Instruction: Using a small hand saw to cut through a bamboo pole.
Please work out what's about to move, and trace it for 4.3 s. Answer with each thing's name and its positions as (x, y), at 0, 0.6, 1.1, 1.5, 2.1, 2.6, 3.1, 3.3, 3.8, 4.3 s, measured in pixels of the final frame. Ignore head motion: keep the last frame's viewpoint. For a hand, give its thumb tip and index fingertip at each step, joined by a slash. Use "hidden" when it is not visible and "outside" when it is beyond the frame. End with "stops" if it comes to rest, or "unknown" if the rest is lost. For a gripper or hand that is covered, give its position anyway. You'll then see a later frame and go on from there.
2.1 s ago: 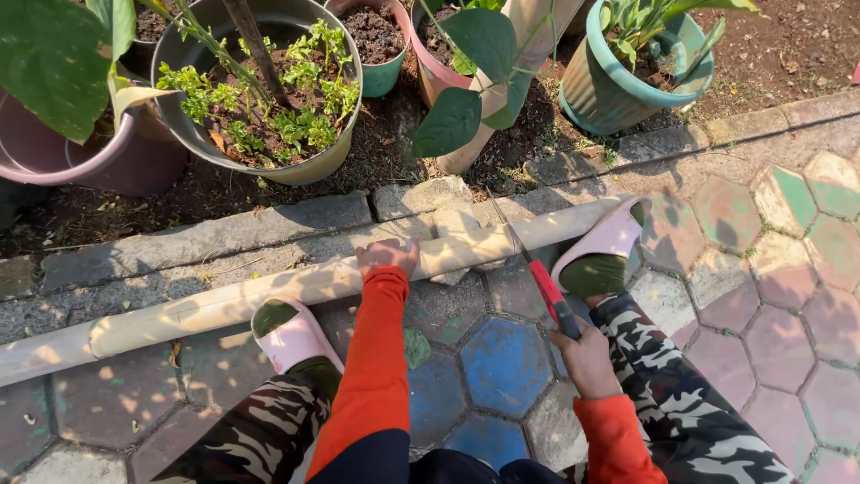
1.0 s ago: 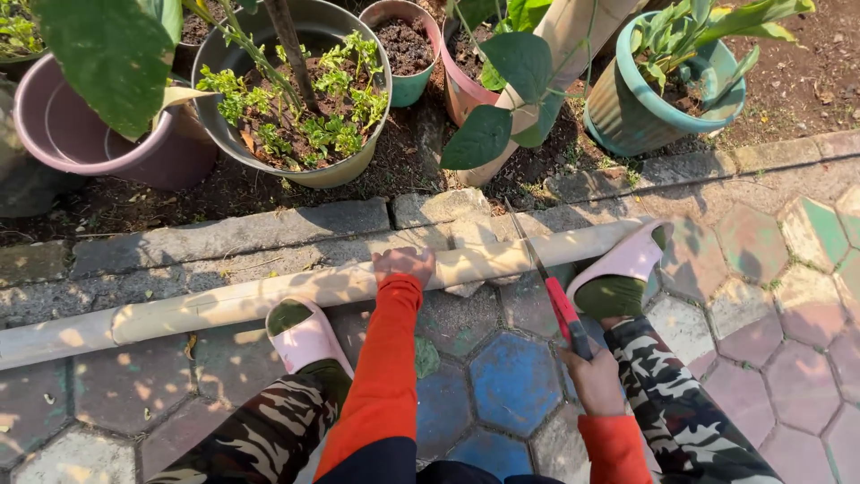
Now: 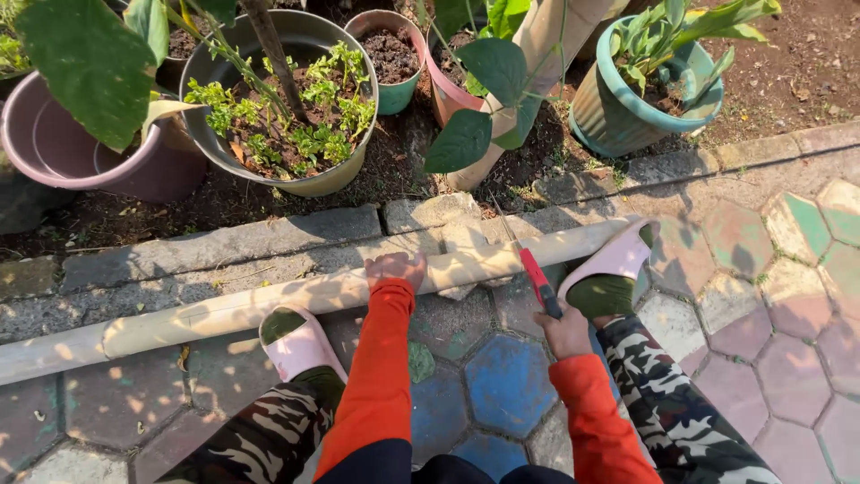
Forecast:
red-handled hand saw: (525, 257) (529, 247) (536, 256) (562, 284) (563, 310) (528, 256) (520, 240) (536, 262) (523, 249) (528, 249)
left hand: (419, 244)/(405, 265) (421, 259)/(402, 264) (414, 262)/(407, 258) (414, 261)/(404, 260) (409, 246)/(393, 259) (409, 262)/(404, 253) (413, 249)/(406, 246) (413, 251)/(404, 256) (413, 248)/(400, 267) (414, 245)/(401, 262)
right hand: (541, 316)/(554, 317) (541, 305)/(551, 302) (551, 316)/(555, 317) (580, 344)/(593, 351) (579, 387)/(581, 392) (537, 314)/(545, 319) (528, 294)/(537, 298) (547, 326)/(551, 327) (533, 307)/(538, 313) (533, 300)/(535, 299)

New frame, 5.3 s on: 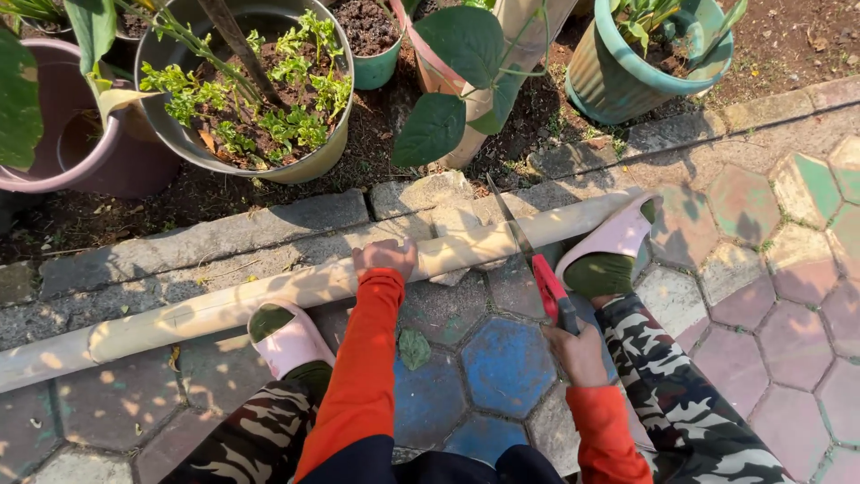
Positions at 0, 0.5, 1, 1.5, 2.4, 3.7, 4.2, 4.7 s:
red-handled hand saw: (537, 263) (532, 251) (518, 228) (521, 232) (529, 251) (533, 263) (534, 267) (518, 237)
right hand: (547, 326)/(550, 329) (539, 313)/(545, 317) (525, 285)/(531, 294) (530, 288)/(539, 293) (539, 315)/(543, 314) (539, 326)/(547, 328) (544, 338)/(550, 338) (528, 297)/(534, 305)

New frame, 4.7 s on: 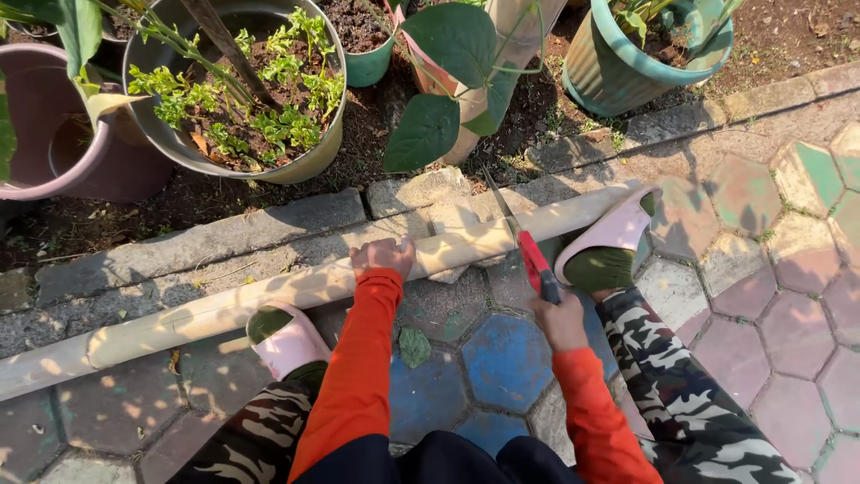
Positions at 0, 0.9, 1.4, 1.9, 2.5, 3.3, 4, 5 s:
red-handled hand saw: (524, 241) (523, 248) (517, 229) (518, 232) (536, 265) (538, 267) (522, 247) (519, 237)
left hand: (401, 243)/(388, 259) (407, 239)/(396, 263) (405, 243)/(395, 259) (404, 240)/(394, 262) (406, 247)/(395, 266) (407, 247)/(395, 263) (404, 261)/(402, 259) (409, 242)/(398, 261)
right hand: (535, 301)/(541, 309) (530, 307)/(537, 318) (523, 284)/(532, 291) (538, 285)/(538, 291) (548, 330)/(554, 335) (545, 329)/(551, 336) (530, 302)/(538, 305) (523, 290)/(533, 294)

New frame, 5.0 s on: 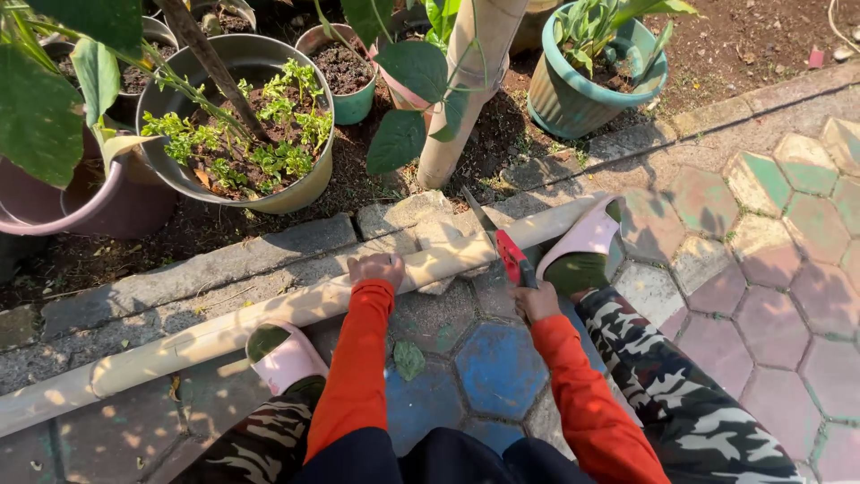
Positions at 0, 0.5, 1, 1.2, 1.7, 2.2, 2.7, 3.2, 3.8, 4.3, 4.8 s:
red-handled hand saw: (501, 241) (496, 245) (498, 267) (506, 268) (505, 286) (505, 285) (497, 294) (497, 296) (500, 290) (504, 313) (496, 287)
long bamboo pole: (312, 302) (297, 306) (296, 317) (295, 317) (295, 324) (297, 322) (286, 338) (281, 342) (293, 328) stops
left hand: (396, 253)/(388, 273) (415, 272)/(382, 269) (418, 283)/(383, 275) (417, 286)/(381, 276) (403, 272)/(382, 291) (395, 269)/(378, 286) (383, 278)/(371, 305) (374, 287)/(365, 309) (388, 273)/(378, 292) (385, 273)/(377, 290) (383, 274)/(375, 299)
right hand: (510, 291)/(519, 294) (503, 299)/(510, 304) (510, 316)/(518, 327) (517, 317)/(525, 325) (515, 339)/(523, 350) (513, 337)/(520, 344) (508, 349)/(517, 350) (504, 351)/(513, 361) (502, 348)/(514, 359) (515, 378)/(525, 374) (511, 346)/(522, 363)

